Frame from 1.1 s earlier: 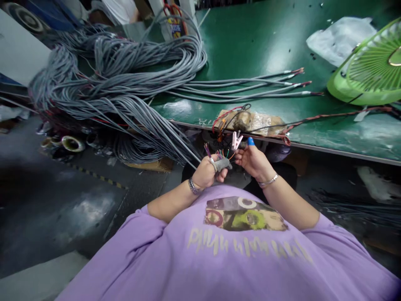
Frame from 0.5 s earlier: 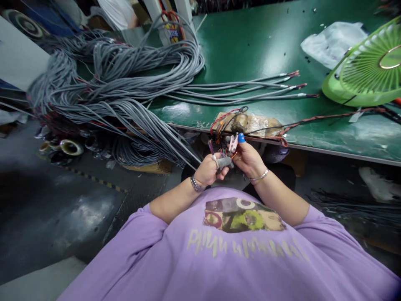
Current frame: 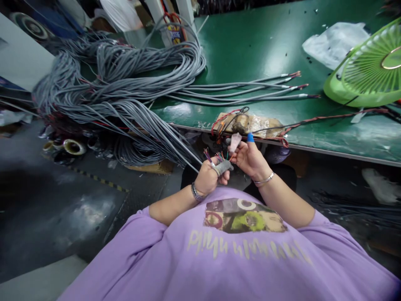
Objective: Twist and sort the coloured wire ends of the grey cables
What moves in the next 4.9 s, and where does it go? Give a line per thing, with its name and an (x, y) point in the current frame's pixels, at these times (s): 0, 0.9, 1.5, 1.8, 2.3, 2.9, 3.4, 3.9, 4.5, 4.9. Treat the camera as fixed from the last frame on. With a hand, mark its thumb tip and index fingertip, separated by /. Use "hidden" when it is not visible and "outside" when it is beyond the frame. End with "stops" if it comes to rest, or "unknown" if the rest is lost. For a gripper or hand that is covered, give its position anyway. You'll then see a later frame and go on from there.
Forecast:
left hand: (232, 162)/(228, 168) (234, 157)/(228, 165) (230, 157)/(222, 160) (228, 160)/(223, 160) (228, 165)/(221, 169) (231, 157)/(225, 160) (230, 158)/(223, 163) stops
right hand: (245, 131)/(232, 143) (244, 128)/(232, 142) (241, 135)/(232, 144) (239, 142)/(233, 151) (234, 149)/(239, 155) (243, 130)/(229, 142) (241, 129)/(230, 140) (240, 131)/(230, 142) (239, 130)/(231, 140) (242, 137)/(230, 149)

